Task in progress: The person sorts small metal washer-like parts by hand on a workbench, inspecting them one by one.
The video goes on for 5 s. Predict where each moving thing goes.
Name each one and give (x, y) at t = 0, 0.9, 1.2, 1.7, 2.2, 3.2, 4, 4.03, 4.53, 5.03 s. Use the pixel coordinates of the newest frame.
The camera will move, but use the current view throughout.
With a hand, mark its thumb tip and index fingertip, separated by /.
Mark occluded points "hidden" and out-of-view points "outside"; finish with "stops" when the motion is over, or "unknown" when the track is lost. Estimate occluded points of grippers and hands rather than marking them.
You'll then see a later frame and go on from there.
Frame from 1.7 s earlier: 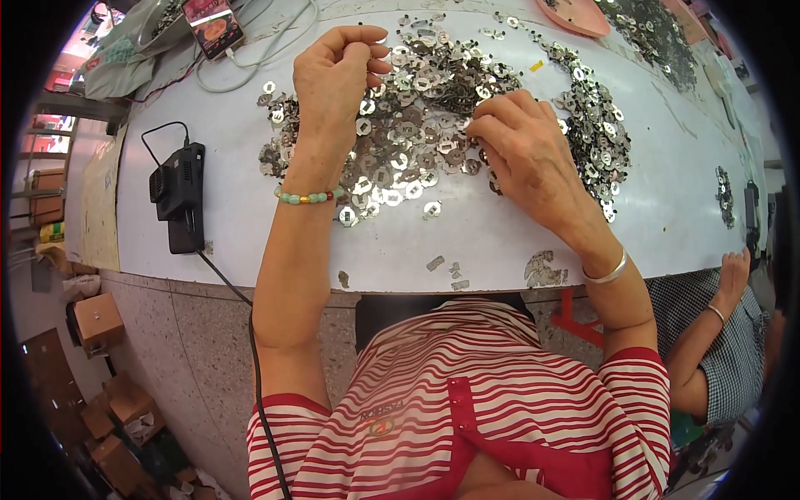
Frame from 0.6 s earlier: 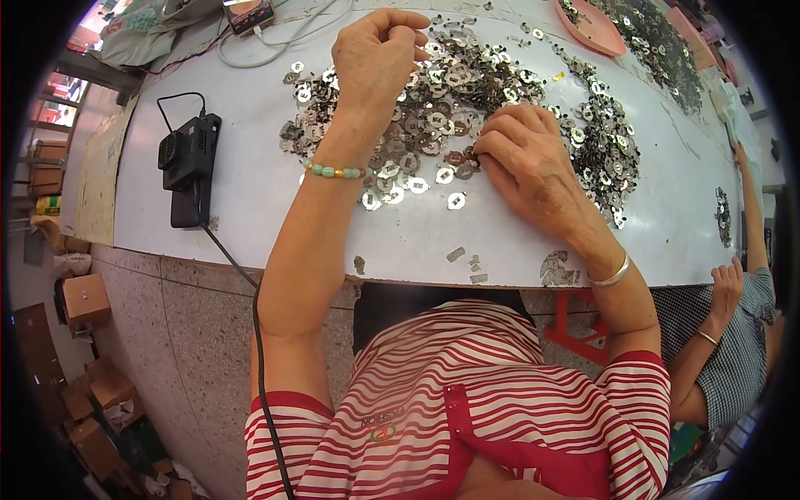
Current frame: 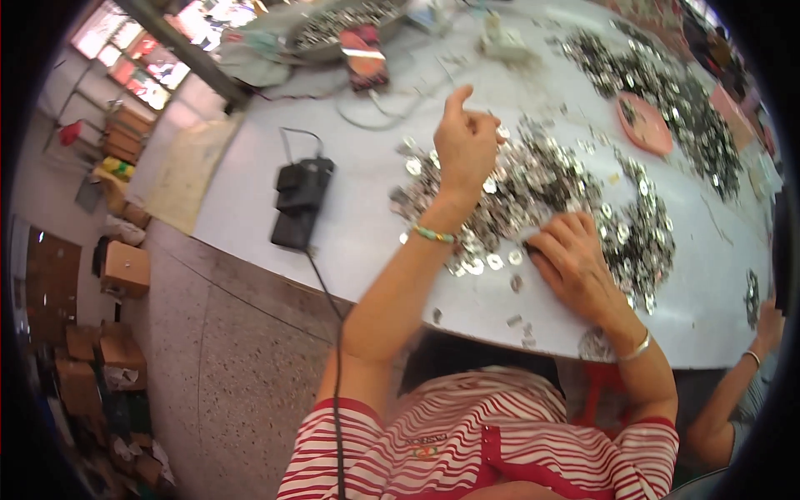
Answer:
left hand: (483, 119)/(472, 91) (510, 138)/(525, 135) (508, 139)/(526, 137) (500, 131)/(518, 128) (522, 148)/(531, 146) (524, 173)/(518, 170) (523, 161)/(528, 156) (525, 161)/(530, 156) (543, 167)/(554, 159) (546, 169)/(556, 164)
right hand: (540, 255)/(539, 246) (537, 269)/(534, 256) (526, 281)/(522, 268) (515, 313)/(510, 292) (543, 252)/(541, 241) (542, 249)/(534, 235) (542, 232)/(535, 220) (543, 232)/(536, 221) (554, 225)/(553, 219) (578, 199)/(568, 195)

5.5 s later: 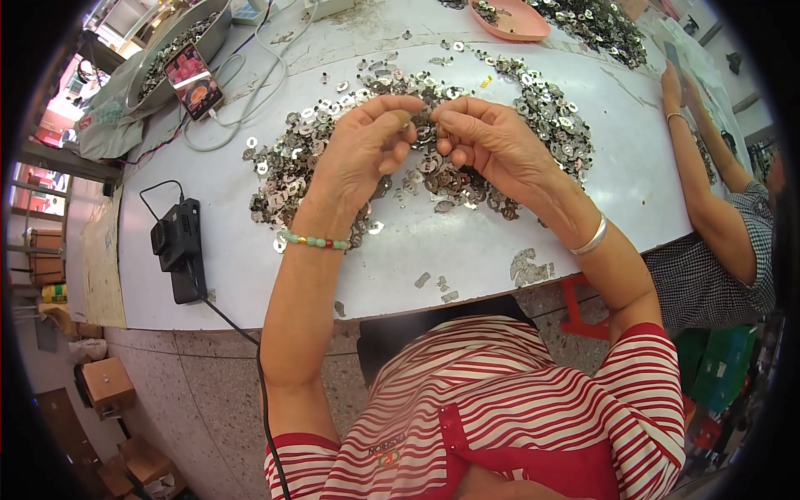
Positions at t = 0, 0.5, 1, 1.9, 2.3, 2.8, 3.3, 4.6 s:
pile of metal washers: (431, 156) (431, 156) (431, 156) (431, 156) (431, 156) (430, 139) (431, 139) (412, 140)
left hand: (408, 113)/(420, 105) (413, 113)/(426, 109) (416, 113)/(428, 111) (424, 122)/(411, 127) (388, 115)/(380, 120) (412, 152)/(411, 129) (402, 137)/(401, 129) (372, 107)/(368, 108)
right hand: (448, 113)/(435, 121) (441, 140)/(424, 123) (440, 141)/(424, 123) (448, 145)/(440, 120) (448, 152)/(449, 141) (463, 136)/(462, 130) (468, 128)/(461, 123) (460, 130)/(464, 125)

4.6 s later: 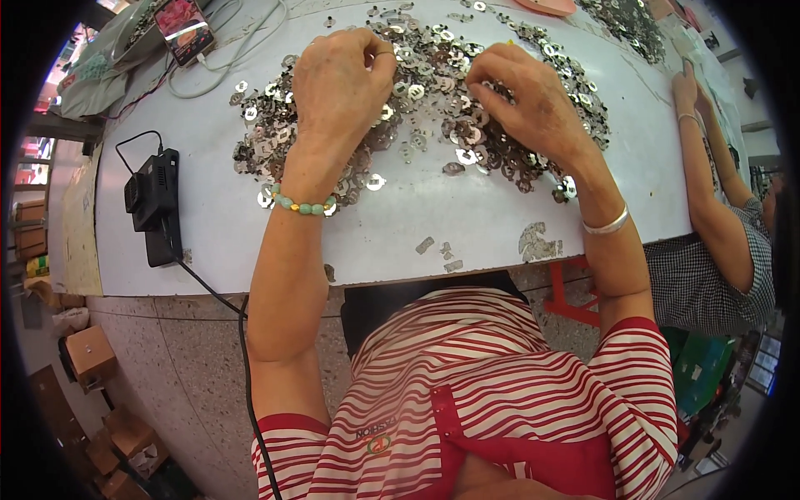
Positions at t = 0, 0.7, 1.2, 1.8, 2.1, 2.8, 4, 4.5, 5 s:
pile of metal washers: (431, 94) (431, 94) (361, 84) (378, 104) (390, 105) (386, 105) (409, 103) (409, 103) (397, 108)
left hand: (381, 53)/(376, 54) (379, 33)/(374, 32) (484, 127)/(482, 107) (308, 155)/(276, 122) (356, 117)/(345, 78) (312, 35)/(333, 21) (323, 54)/(337, 49) stops
right hand: (477, 87)/(481, 83) (451, 112)/(449, 94) (328, 171)/(296, 135) (422, 103)/(410, 54) (387, 154)/(358, 73) (377, 124)/(364, 88) (422, 56)/(411, 54) (425, 55)/(413, 53) (391, 103)/(387, 68)

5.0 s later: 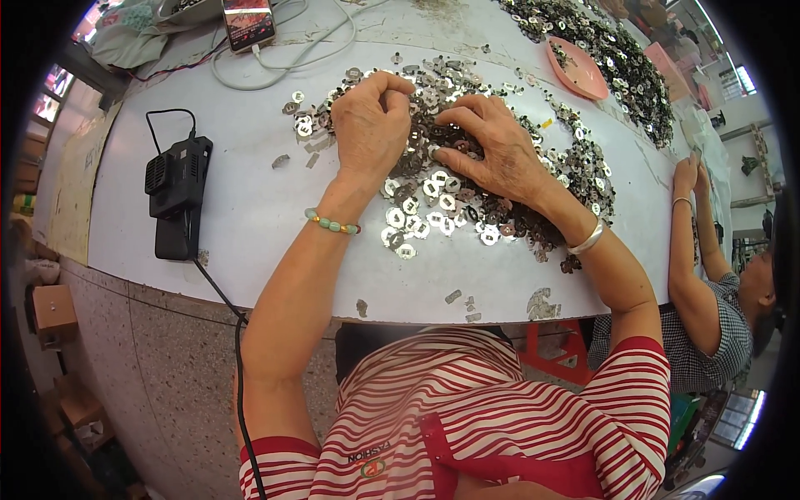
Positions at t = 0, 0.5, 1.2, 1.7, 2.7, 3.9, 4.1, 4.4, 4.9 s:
pile of metal washers: (444, 162) (440, 164) (465, 173) (462, 167) (470, 165) stops
handful of metal washers: hidden hidden hidden (452, 123) (503, 128) (516, 161) (520, 161) (533, 159) (540, 154)
right hand: (441, 157)/(444, 122) (438, 157)/(441, 122) (428, 150)/(442, 128) (440, 133)/(449, 116) (500, 85)/(487, 99) (523, 115)/(498, 133) (528, 116)/(503, 133) (542, 117)/(514, 137) (546, 115)/(523, 126)

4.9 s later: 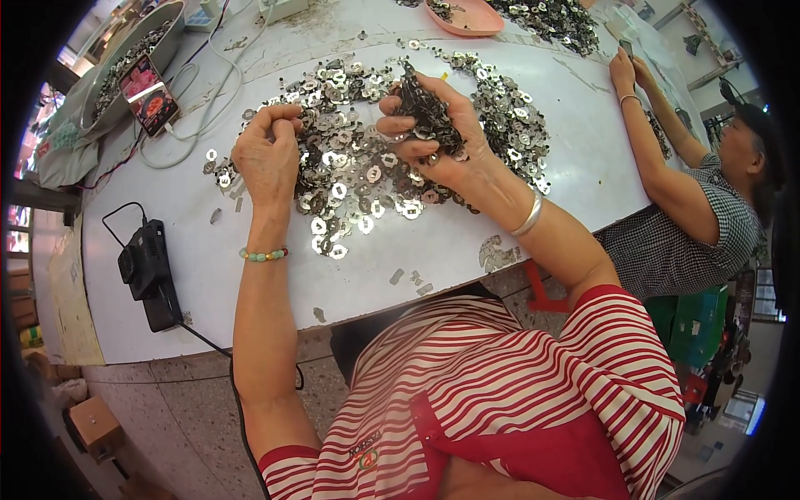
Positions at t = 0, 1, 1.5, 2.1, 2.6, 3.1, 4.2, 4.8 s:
handful of metal washers: (429, 112) (436, 107) (430, 114) (426, 118) (416, 132) (410, 143) hidden hidden
left hand: (278, 121)/(294, 109) (281, 123)/(296, 113) (282, 123)/(297, 114) (281, 121)/(296, 112) (287, 123)/(301, 114) (302, 123)/(310, 117) (340, 136)/(340, 129) (266, 109)/(273, 95)
right hand: (418, 74)/(401, 94) (431, 66)/(413, 82) (424, 72)/(407, 92) (420, 73)/(401, 96) (403, 88)/(389, 114) (386, 101)/(379, 123) (146, 13)/(159, 8) (282, 94)/(272, 83)

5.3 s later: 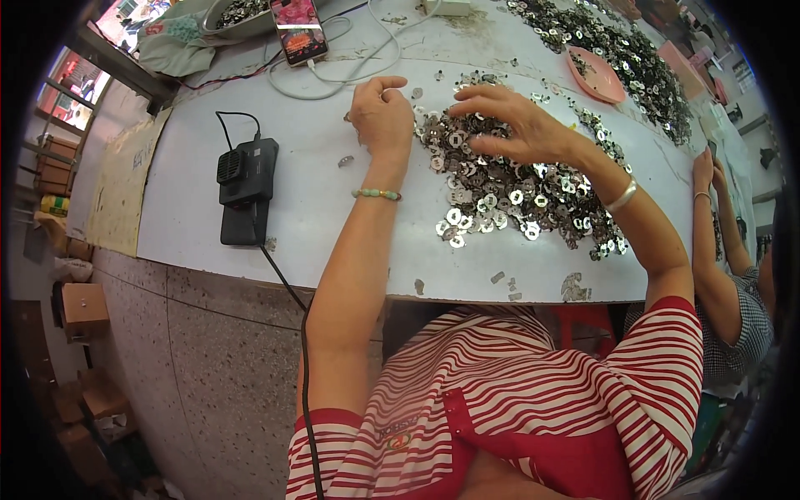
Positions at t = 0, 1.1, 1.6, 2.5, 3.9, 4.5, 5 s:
pile of metal washers: (519, 169) (510, 152) (515, 153) (514, 151) (515, 157) (520, 167) (520, 167)
handful of metal washers: hidden hidden hidden hidden (487, 149) (540, 124) (554, 139)
left hand: (387, 95)/(400, 85) (446, 91)/(449, 95) (452, 93)/(452, 98) (452, 94)/(454, 101) (450, 97)/(454, 102) (446, 98)/(450, 102) (442, 99)/(448, 100)
right hand: (476, 146)/(458, 114) (474, 196)/(457, 148) (472, 189)/(464, 149) (474, 179)/(471, 144) (476, 156)/(488, 140) (532, 87)/(524, 110) (550, 94)/(534, 116)

